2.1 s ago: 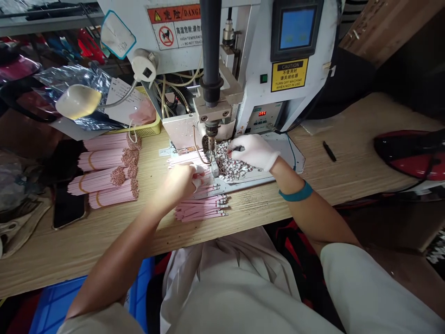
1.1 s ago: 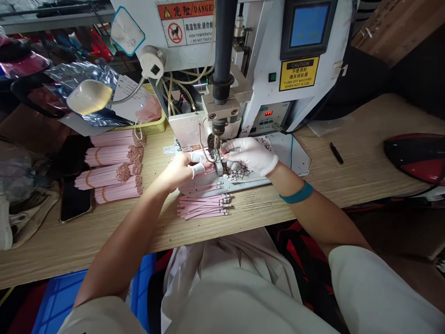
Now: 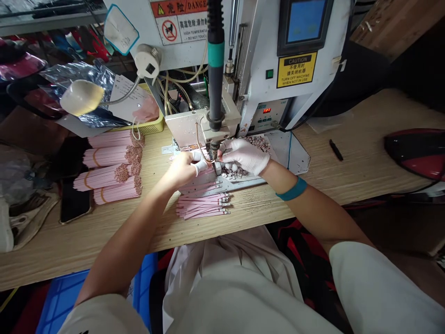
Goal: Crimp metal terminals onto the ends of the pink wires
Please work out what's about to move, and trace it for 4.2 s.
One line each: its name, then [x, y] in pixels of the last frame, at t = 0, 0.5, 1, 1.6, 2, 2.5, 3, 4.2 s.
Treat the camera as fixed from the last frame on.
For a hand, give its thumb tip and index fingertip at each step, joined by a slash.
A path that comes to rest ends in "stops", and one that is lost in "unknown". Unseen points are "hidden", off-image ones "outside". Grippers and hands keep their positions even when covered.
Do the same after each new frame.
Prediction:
pink wire: [207, 163] [207, 164] [209, 193] hidden hidden hidden hidden hidden
left hand: [210, 165]/[206, 170] [207, 164]/[204, 170] [199, 199]/[206, 197] [197, 167]/[202, 166] [201, 163]/[203, 164] [208, 164]/[203, 170] [210, 164]/[205, 171] [208, 165]/[204, 167]
right hand: [218, 161]/[220, 155] [222, 157]/[223, 152] [234, 155]/[229, 153] [227, 153]/[224, 154] [222, 154]/[223, 152] [219, 159]/[219, 156] [218, 160]/[218, 155] [219, 158]/[221, 153]

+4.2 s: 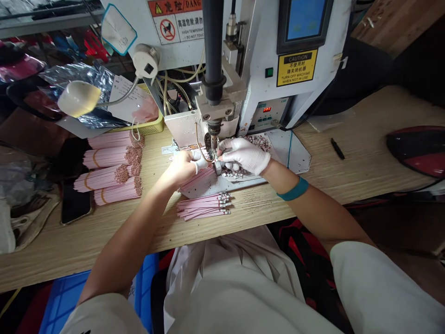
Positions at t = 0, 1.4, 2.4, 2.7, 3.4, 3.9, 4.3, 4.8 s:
pink wire: [207, 164] [209, 195] hidden hidden hidden hidden hidden hidden
left hand: [208, 165]/[204, 168] [210, 190]/[208, 189] [199, 167]/[205, 164] [205, 165]/[204, 164] [209, 163]/[205, 171] stops
right hand: [219, 158]/[221, 153] [232, 165]/[233, 170] [225, 166]/[221, 165] [223, 160]/[224, 159] [217, 158]/[218, 153] stops

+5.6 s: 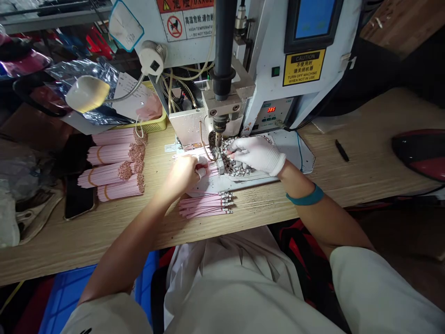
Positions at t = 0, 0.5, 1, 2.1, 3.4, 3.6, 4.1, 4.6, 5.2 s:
pink wire: hidden [207, 162] [209, 163] [210, 163] [210, 162] [210, 174] [207, 194] stops
left hand: [203, 170]/[206, 171] [210, 165]/[205, 169] [215, 164]/[209, 168] [212, 164]/[210, 165] [214, 164]/[209, 167] [214, 173]/[209, 177] [199, 157]/[193, 155] [198, 159]/[180, 163] [206, 172]/[206, 172]
right hand: [231, 156]/[228, 156] [227, 154]/[231, 155] [220, 158]/[222, 153] [221, 158]/[223, 154] [221, 157]/[224, 153] [233, 146]/[233, 145] [231, 156]/[226, 155] [231, 156]/[230, 155] [228, 186]/[218, 189]

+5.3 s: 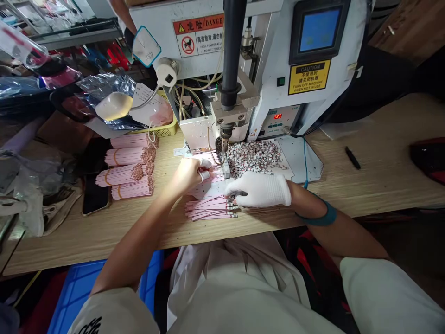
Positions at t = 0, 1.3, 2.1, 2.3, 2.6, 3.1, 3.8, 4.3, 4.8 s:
bunch of pink wires with metal terminals: [211, 209] [211, 209] [211, 209] [211, 209] [211, 209] [211, 209] [211, 209] [211, 209] [224, 223]
pink wire: hidden [216, 166] [217, 166] [217, 166] [217, 166] [213, 180] [217, 179] [218, 194] hidden
left hand: [208, 173]/[211, 173] [220, 168]/[213, 172] [216, 168]/[214, 171] [217, 168]/[216, 170] [219, 168]/[216, 170] [218, 184]/[213, 187] [219, 186]/[218, 187] [213, 200]/[216, 195] [222, 224]/[218, 200]
right hand: [236, 196]/[226, 198] [228, 163]/[229, 158] [228, 163]/[229, 157] [228, 162]/[229, 157] [234, 163]/[232, 155] [260, 157]/[251, 153] [232, 179]/[233, 186] [242, 172]/[244, 177] [242, 173]/[242, 176]

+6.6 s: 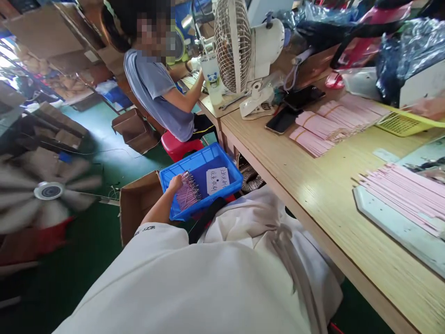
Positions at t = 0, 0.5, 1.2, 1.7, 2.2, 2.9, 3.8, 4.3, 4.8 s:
left hand: [191, 180]/[188, 177] [248, 168]/[248, 165] [437, 204]/outside [431, 203]/[423, 210] [430, 212]/[431, 212] outside/[442, 215] outside outside outside

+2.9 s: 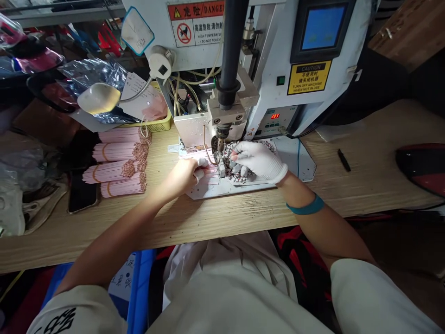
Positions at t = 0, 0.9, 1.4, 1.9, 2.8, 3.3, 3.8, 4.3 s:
pink wire: [208, 167] [210, 165] [211, 165] [211, 166] [211, 197] [208, 205] stops
left hand: [202, 171]/[206, 173] [213, 167]/[208, 170] [210, 167]/[209, 169] [213, 167]/[213, 169] [210, 185]/[211, 188] [202, 168]/[204, 170] [212, 165]/[206, 167] [212, 167]/[211, 166]
right hand: [232, 158]/[233, 156] [224, 161]/[225, 156] [223, 161]/[224, 157] [224, 161]/[225, 156] [241, 154]/[236, 155] [236, 153]/[232, 152] [233, 153]/[228, 153] [228, 158]/[228, 156]

